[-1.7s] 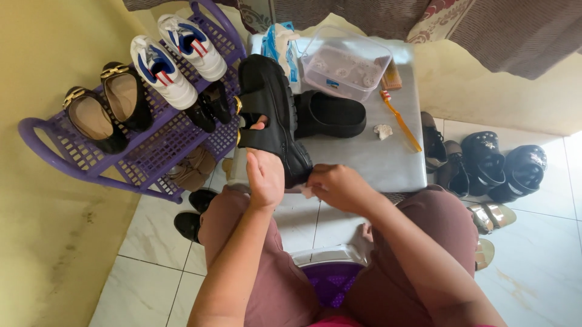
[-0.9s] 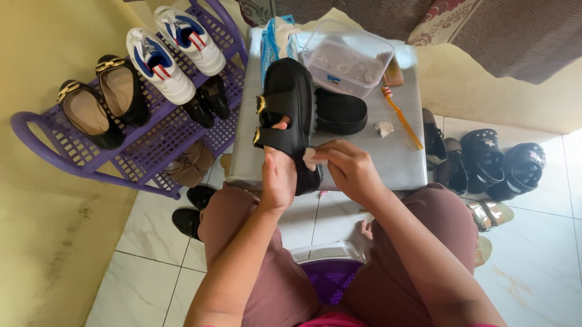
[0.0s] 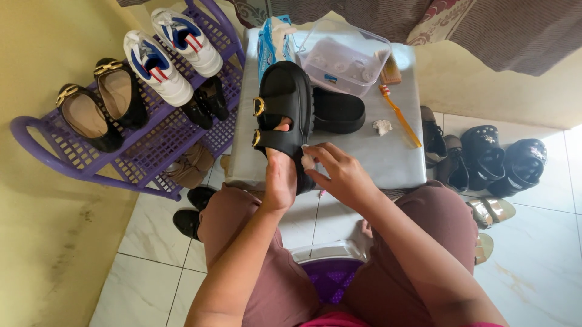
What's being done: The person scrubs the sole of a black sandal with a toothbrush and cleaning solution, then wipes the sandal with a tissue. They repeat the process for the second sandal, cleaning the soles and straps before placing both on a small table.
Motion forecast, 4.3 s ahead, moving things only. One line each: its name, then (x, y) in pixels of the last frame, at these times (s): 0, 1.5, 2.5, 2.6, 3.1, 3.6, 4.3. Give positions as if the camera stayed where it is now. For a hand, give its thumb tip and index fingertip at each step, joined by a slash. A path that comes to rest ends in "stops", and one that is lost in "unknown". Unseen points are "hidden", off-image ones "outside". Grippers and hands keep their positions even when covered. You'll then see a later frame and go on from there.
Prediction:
black buckled sandal: (286, 124) (294, 119) (255, 119) (254, 119) (255, 116) (261, 117) (321, 126)
small crumpled tissue: (307, 159) (320, 146) (301, 176) (303, 174) (316, 162) (297, 170) (348, 132)
left hand: (268, 158)/(283, 128) (258, 154)/(283, 119) (226, 155)/(237, 118) (224, 155)/(235, 118) (225, 150)/(237, 117) (232, 154)/(245, 119) (297, 180)/(321, 143)
right hand: (307, 168)/(306, 153) (320, 150)/(314, 140) (293, 182)/(296, 180) (294, 184)/(299, 184) (314, 162)/(315, 162) (299, 177)/(294, 176) (348, 131)/(347, 137)

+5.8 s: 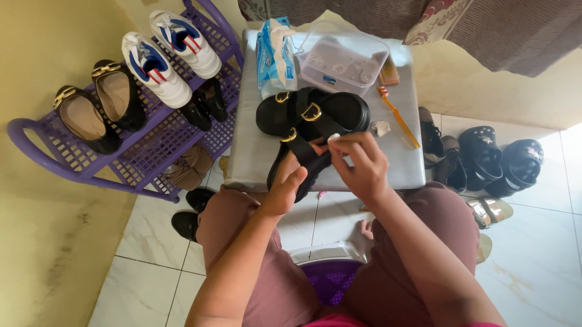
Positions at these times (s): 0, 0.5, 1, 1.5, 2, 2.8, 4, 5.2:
small crumpled tissue: (333, 139) (347, 130) (355, 129) (372, 130) (345, 134) (347, 133) (320, 154) (315, 165)
left hand: (306, 166)/(324, 148) (328, 178)/(329, 155) (319, 166)/(329, 160) (320, 166)/(332, 163) (320, 169)/(336, 154) (319, 167)/(334, 152) (328, 170)/(335, 145) (321, 188)/(325, 142)
right hand: (335, 141)/(331, 145) (350, 131)/(346, 136) (359, 128)/(354, 133) (374, 124)/(376, 128) (345, 132)/(348, 128) (353, 132)/(349, 138) (325, 151)/(324, 150) (319, 166)/(312, 170)

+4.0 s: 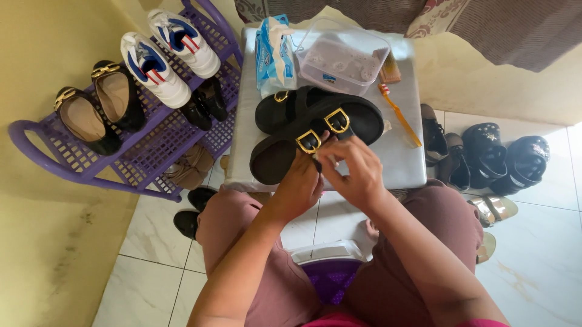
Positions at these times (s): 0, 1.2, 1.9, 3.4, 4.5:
black buckled sandal: (316, 136) (318, 131) (316, 128) (312, 138) (307, 147)
small crumpled tissue: (317, 156) (313, 167) (312, 165) (390, 111) (364, 120)
left hand: (327, 171)/(334, 146) (319, 190)/(323, 144) (288, 180)/(295, 124) (325, 169)/(322, 162) (331, 175)/(333, 178)
right hand: (322, 152)/(321, 152) (317, 168)/(310, 172) (312, 170)/(307, 174) (392, 110)/(397, 110) (364, 118)/(376, 110)

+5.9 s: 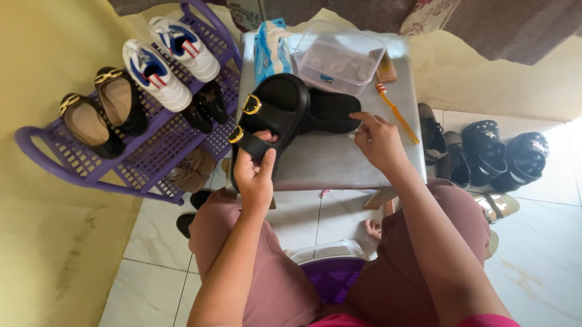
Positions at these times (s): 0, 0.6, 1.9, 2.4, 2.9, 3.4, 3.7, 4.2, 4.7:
black buckled sandal: (269, 123) (245, 148) (254, 140) (255, 147) stops
black buckled sandal: (327, 111) (291, 118) (319, 138) stops
orange toothbrush: (397, 114) (397, 114) (397, 114) (397, 114) (397, 114) (394, 97) (406, 58) (373, 63) (362, 76)
small crumpled tissue: hidden hidden (393, 169) (369, 144) (345, 119) stops
left hand: (270, 148)/(269, 138) (254, 149)/(239, 132) (267, 164)/(262, 139) (351, 206)/(354, 182) (321, 189)/(332, 177) (329, 175)/(327, 177) (317, 168)/(315, 177) (313, 165)/(317, 168) (312, 155)/(308, 131)
right hand: (360, 134)/(352, 119) (312, 131)/(322, 130) (396, 151)/(390, 163) (391, 134)/(387, 122) (413, 132)/(412, 121) (413, 113)/(411, 112) (424, 89)/(420, 88) (390, 71)/(384, 66) (377, 78)/(368, 78)

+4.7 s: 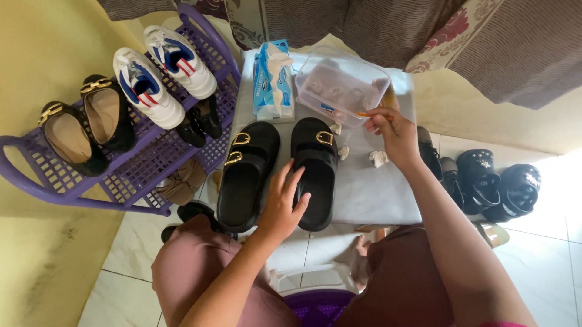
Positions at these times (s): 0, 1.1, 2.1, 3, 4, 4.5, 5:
orange toothbrush: (364, 114) (340, 98) (340, 98) (340, 98) (366, 97) (380, 107) (382, 104)
small crumpled tissue: (344, 153) (344, 153) (378, 140) hidden (385, 141) stops
small crumpled tissue: (336, 129) (336, 129) (373, 134) hidden (375, 133) stops
left hand: (306, 192)/(303, 168) (306, 199)/(308, 182) (302, 201)/(305, 186) (300, 204)/(307, 193) (310, 207)/(316, 198) (318, 198)/(323, 185) (363, 104)/(364, 94)
right hand: (379, 116)/(369, 114) (353, 142)/(344, 133) (380, 146)/(378, 135) (363, 101)/(361, 102) (371, 90)/(383, 87) (381, 100)/(389, 101) (380, 99)/(387, 102)

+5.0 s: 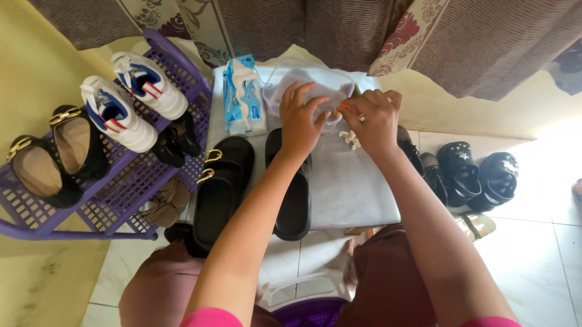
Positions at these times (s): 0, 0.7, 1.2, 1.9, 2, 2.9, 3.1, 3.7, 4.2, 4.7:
orange toothbrush: (340, 109) (340, 104) (336, 109) (335, 115) (333, 115) (337, 107) (341, 101) (339, 103) (333, 101) (328, 99)
crumpled tissue wad: (357, 126) (357, 126) (361, 116) (339, 107) (337, 110) (335, 108) (340, 105) (341, 96) (340, 104) (339, 112)
left hand: (327, 110)/(326, 100) (345, 108)/(341, 104) (343, 111)/(336, 108) (343, 114)/(335, 113) (344, 114)/(335, 112) (343, 112)/(335, 108) (345, 116)/(337, 101) (332, 102)/(337, 84) (326, 99)/(327, 85) (336, 102)/(336, 91)
right hand: (341, 104)/(347, 106) (371, 105)/(369, 104) (366, 123)/(368, 119) (340, 115)/(342, 102) (334, 118)/(335, 103) (332, 111)/(333, 103) (337, 104)/(338, 101) (335, 98)/(340, 100) (319, 120)/(323, 115) (327, 109)/(331, 106)

